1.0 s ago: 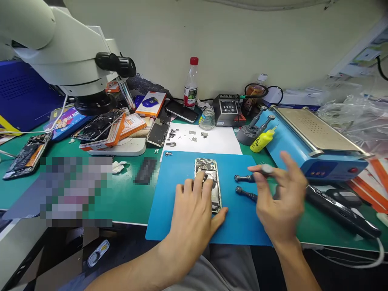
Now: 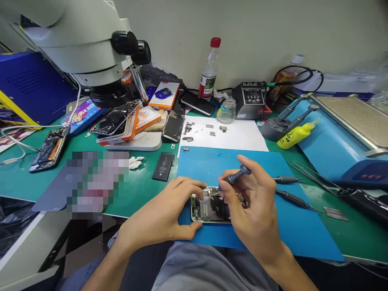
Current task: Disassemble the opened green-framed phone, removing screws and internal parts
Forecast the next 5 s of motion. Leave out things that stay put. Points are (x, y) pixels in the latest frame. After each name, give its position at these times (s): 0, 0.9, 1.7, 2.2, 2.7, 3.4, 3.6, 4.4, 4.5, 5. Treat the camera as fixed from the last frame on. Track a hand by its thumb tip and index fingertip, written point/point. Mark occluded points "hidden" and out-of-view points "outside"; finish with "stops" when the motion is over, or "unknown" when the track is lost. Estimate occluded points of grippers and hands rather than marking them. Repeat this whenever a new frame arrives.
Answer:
opened green-framed phone: (218, 205) (210, 202) (216, 206) (232, 207) (230, 206) (232, 205) (231, 205) (230, 206) stops
gray precision screwdriver: (235, 176) (214, 177) (230, 173) (270, 179) (264, 179) (262, 180) (264, 178) (268, 192) (267, 191) (258, 197)
left hand: (194, 220)/(201, 204) (196, 220)/(200, 202) (209, 189)/(208, 191) (227, 193)/(226, 196) (222, 190)/(225, 194) (221, 185)/(226, 188) (225, 189)/(230, 191) (223, 189)/(228, 191) (222, 188)/(227, 192) (221, 185)/(223, 194)
right hand: (223, 184)/(241, 156) (211, 182)/(210, 158) (224, 178)/(238, 152) (254, 182)/(279, 159) (252, 182)/(271, 158) (256, 187)/(271, 159) (250, 182)/(274, 157) (252, 196)/(271, 173) (250, 194)/(270, 171) (244, 196)/(265, 177)

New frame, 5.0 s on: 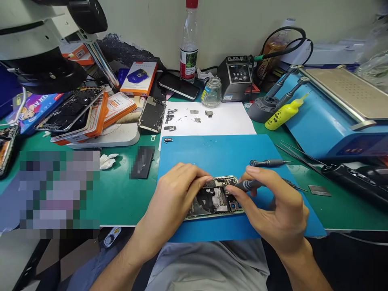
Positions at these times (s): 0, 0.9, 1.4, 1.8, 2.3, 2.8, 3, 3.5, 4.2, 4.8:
gray precision screwdriver: (246, 186) (263, 175) (285, 179) (292, 174) (287, 174) (283, 173) (282, 173) (281, 171) (282, 173) (279, 168)
left hand: (206, 176)/(209, 184) (217, 191)/(216, 194) (224, 192)/(224, 195) (191, 127)/(188, 129) (205, 123)/(201, 115) (223, 121)/(221, 112) unknown
right hand: (232, 184)/(252, 164) (253, 176)/(273, 147) (273, 180)/(309, 154) (290, 171)/(306, 146) (288, 172)/(296, 148) (285, 172)/(285, 148) (284, 172)/(285, 148) (281, 170)/(283, 147) (284, 166)/(295, 142) (269, 167)/(307, 137)

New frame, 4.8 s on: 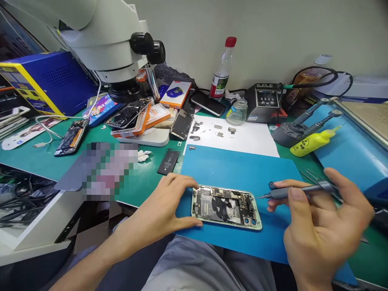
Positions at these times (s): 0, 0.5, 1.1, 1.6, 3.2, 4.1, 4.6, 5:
opened green-framed phone: (226, 207) (221, 204) (229, 190) (226, 188) (222, 186) (221, 186) (221, 198) (226, 200)
gray precision screwdriver: (297, 192) (228, 182) (231, 203) (227, 202) (222, 204) (223, 199) (241, 197) (252, 191)
left hand: (200, 223)/(199, 189) (213, 231)/(194, 193) (220, 208)/(198, 187) (220, 204)/(196, 187) (217, 199)/(197, 187) (219, 204)/(198, 186) (216, 220)/(206, 190) (202, 176)/(205, 176)
right hand: (287, 189)/(326, 168) (220, 184)/(231, 161) (224, 200)/(220, 198) (220, 204)/(216, 195) (221, 213)/(213, 205) (222, 204)/(223, 192) (239, 197)/(247, 178) (247, 193)/(267, 172)

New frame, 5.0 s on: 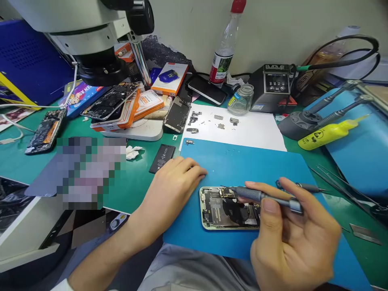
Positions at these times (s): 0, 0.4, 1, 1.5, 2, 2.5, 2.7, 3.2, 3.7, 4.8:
opened green-framed phone: (233, 209) (233, 209) (239, 198) (239, 196) (238, 198) (237, 205) (229, 209) (235, 210) stops
gray precision screwdriver: (266, 198) (255, 207) (237, 215) (230, 213) (234, 212) (254, 213) (247, 193) (245, 188) (281, 196) (287, 199)
left hand: (201, 175)/(204, 175) (217, 236)/(207, 193) (222, 235)/(199, 191) (222, 228)/(198, 190) (220, 224)/(198, 189) (219, 239)/(203, 193) (211, 228)/(205, 192) (205, 176)/(204, 176) (204, 160)/(212, 160) (211, 157)/(209, 160)
right hand: (257, 199)/(288, 176) (243, 202)/(258, 181) (227, 212)/(224, 204) (226, 214)/(219, 210) (231, 219)/(214, 206) (233, 203)/(247, 187) (234, 196)/(250, 174) (240, 192)/(242, 179) (275, 198)/(288, 185) (290, 201)/(296, 181)

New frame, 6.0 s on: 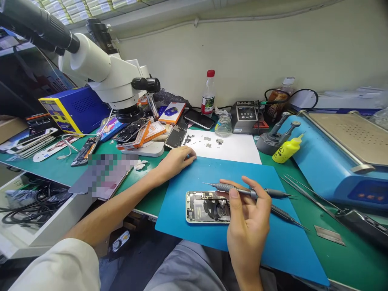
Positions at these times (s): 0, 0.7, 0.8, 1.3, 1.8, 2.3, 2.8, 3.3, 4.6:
opened green-framed phone: (213, 208) (213, 208) (214, 207) (207, 202) (205, 202) (200, 197) (208, 193) (196, 192) (191, 186)
gray precision screwdriver: (234, 190) (290, 202) (302, 204) (302, 201) (268, 194) (282, 211) (273, 199) (264, 189) (264, 189)
dark precision screwdriver: (274, 193) (274, 193) (274, 193) (274, 193) (274, 193) (274, 193) (264, 182) (210, 170) (195, 176)
left hand: (198, 160)/(195, 157) (198, 209)/(194, 182) (198, 230)/(195, 187) (188, 209)/(194, 184) (184, 212)/(189, 186) (184, 207)/(187, 180) (192, 210)/(193, 177) (198, 209)/(188, 175) (188, 190)/(185, 184)
right hand: (232, 187)/(241, 177) (292, 193)/(320, 176) (305, 194)/(329, 178) (297, 188)/(322, 176) (262, 195)/(286, 175) (287, 219)/(278, 206) (255, 180)/(254, 178) (196, 167)/(208, 148) (185, 181)/(178, 157)

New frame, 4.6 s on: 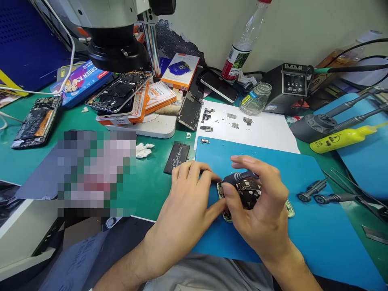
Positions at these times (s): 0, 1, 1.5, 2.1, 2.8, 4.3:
opened green-framed phone: (250, 199) (239, 204) stops
dark precision screwdriver: (241, 176) (261, 172) (248, 171) (248, 171) (236, 182) (250, 181)
left hand: (222, 192)/(218, 183) (214, 185)/(215, 189) (208, 179)/(212, 187) (205, 178)/(211, 187) (207, 179)/(211, 188) (211, 181)/(214, 186)
right hand: (226, 184)/(243, 158) (240, 178)/(274, 148) (234, 179)/(257, 148) (233, 181)/(258, 150) (233, 189)/(241, 160) (237, 187)/(260, 156)

